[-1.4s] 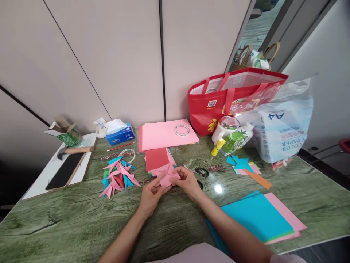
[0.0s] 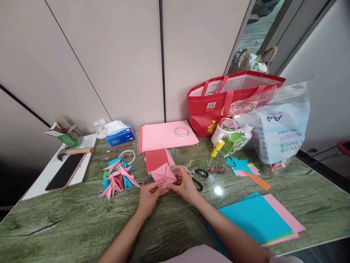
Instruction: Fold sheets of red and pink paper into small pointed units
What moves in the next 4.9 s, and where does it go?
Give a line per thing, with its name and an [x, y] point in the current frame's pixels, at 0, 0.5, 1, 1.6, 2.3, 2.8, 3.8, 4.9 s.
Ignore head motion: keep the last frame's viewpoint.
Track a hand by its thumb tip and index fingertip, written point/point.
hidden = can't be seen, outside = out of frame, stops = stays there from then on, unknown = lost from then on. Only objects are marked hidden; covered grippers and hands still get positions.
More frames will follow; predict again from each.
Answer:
folded pink origami paper: [164, 176] [164, 177] [173, 195] [174, 200] [165, 180] stops
left hand: [166, 187]/[166, 181] [164, 184]/[155, 167] [170, 193]/[169, 180] [171, 192]/[169, 196] [159, 179]/[156, 170] [164, 183]/[165, 177] [168, 186]/[167, 182] [168, 186]/[169, 183]
right hand: [168, 186]/[172, 172] [171, 182]/[172, 172] [171, 181]/[167, 172] [172, 186]/[167, 177] [170, 184]/[171, 179] [169, 184]/[167, 178] [168, 184]/[169, 179] [168, 183]/[171, 173]

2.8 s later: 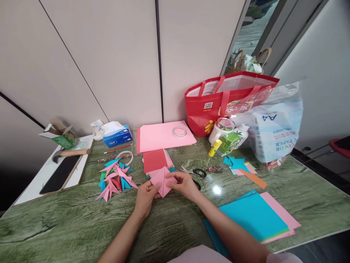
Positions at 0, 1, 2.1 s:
left hand: [162, 184]/[163, 177] [166, 187]/[166, 182] [166, 187]/[167, 184]

